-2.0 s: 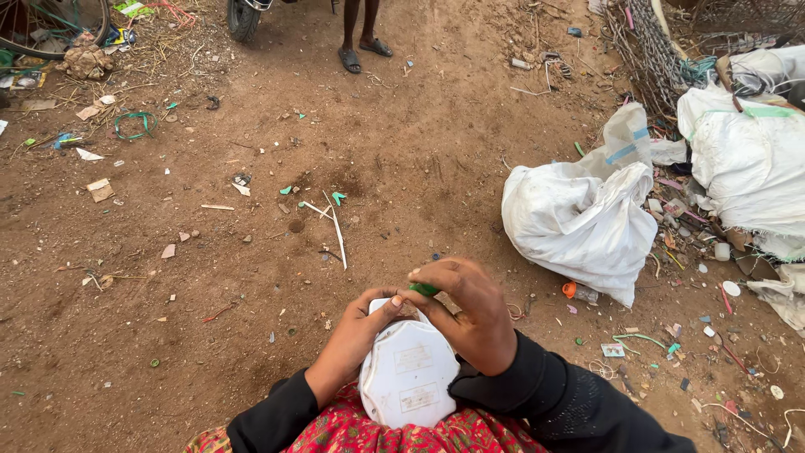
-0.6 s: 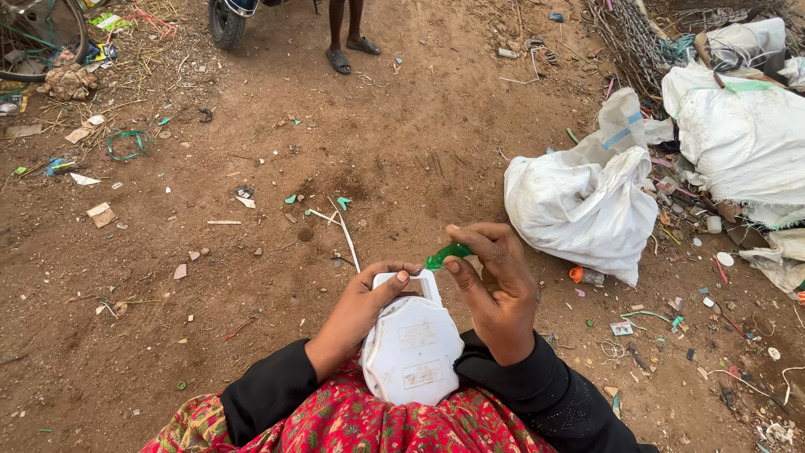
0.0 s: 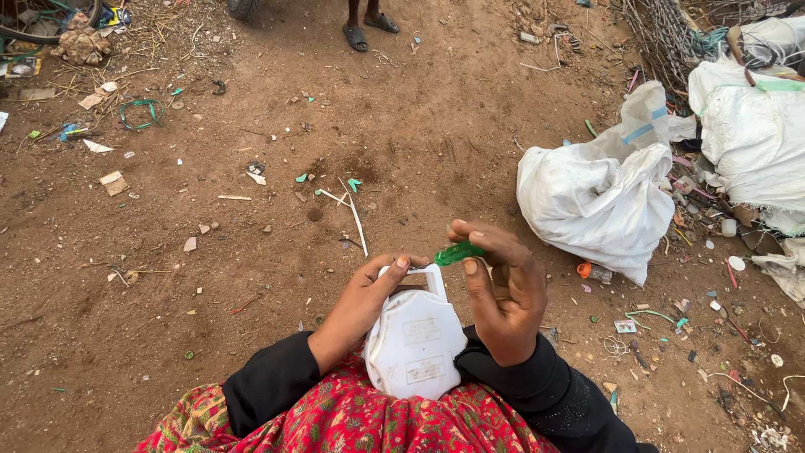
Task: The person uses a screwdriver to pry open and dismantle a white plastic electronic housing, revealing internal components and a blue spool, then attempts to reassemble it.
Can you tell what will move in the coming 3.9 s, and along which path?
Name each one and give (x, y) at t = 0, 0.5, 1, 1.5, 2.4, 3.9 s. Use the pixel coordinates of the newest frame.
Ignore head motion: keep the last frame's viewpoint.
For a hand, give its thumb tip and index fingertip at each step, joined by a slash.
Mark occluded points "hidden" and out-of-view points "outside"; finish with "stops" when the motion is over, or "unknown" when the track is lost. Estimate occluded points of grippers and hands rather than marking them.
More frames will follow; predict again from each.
right hand: (467, 262)/(478, 235) (452, 269)/(464, 254) (455, 261)/(469, 238) (464, 259)/(470, 233) (472, 263)/(493, 243) (488, 260)/(502, 233)

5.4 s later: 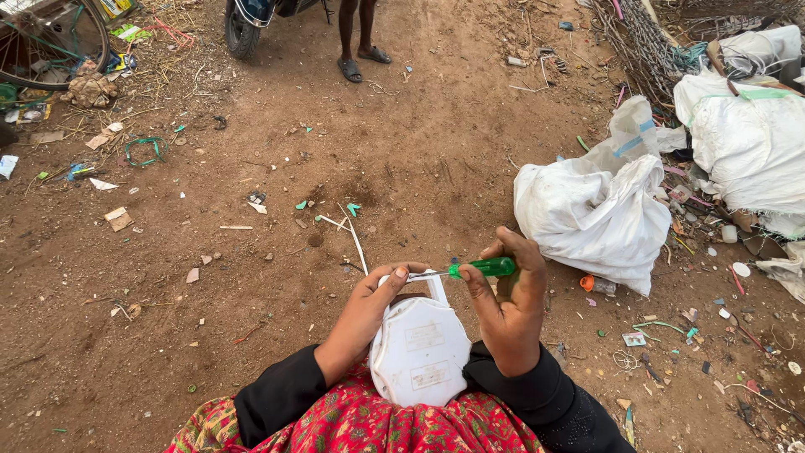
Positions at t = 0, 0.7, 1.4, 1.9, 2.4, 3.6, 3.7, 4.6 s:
white plastic housing with handle: (420, 345) (418, 347) (419, 349) (420, 348) (416, 347) (431, 354) (432, 354) (456, 366)
green-handled screwdriver: (472, 269) (457, 266) (461, 267) (460, 271) (459, 264) (497, 281) (497, 281) hidden
left hand: (402, 271)/(426, 272) (399, 274)/(420, 271) (403, 275)/(424, 275) (402, 275)/(426, 275) (400, 273)/(424, 270) (421, 280)/(439, 280) (422, 281)/(440, 280) (423, 275)/(464, 294)
right hand: (465, 270)/(491, 234) (455, 279)/(473, 231) (445, 274)/(461, 237) (458, 275)/(472, 245) (469, 272)/(487, 232) (495, 280)/(507, 254) (503, 278)/(524, 258) (459, 309)/(458, 293)

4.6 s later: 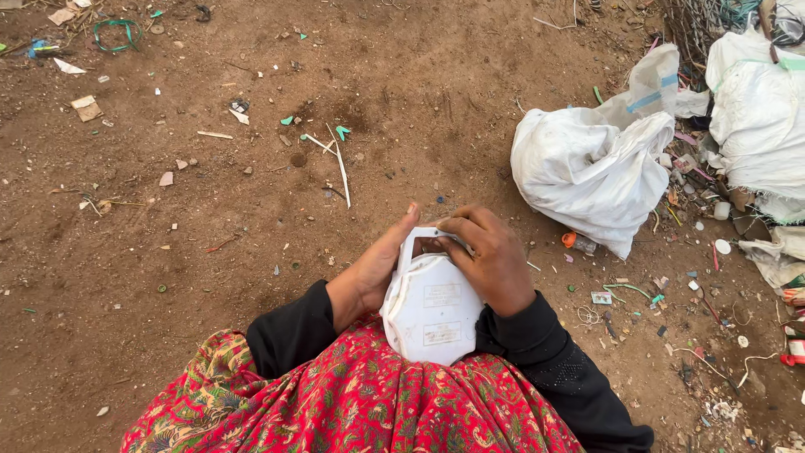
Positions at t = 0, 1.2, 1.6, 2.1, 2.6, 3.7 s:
white plastic housing with handle: (431, 301) (452, 315) (453, 314) (451, 313) (450, 313) (371, 255)
left hand: (410, 207)/(451, 232) (432, 236)/(449, 244) (431, 235)/(454, 246) (430, 235)/(460, 248) (433, 244)/(452, 246) (335, 185)/(387, 212)
right hand: (443, 245)/(445, 229) (470, 256)/(473, 240) (465, 259)/(469, 239) (469, 257)/(472, 247) (470, 257)/(468, 244) (423, 239)/(422, 236)

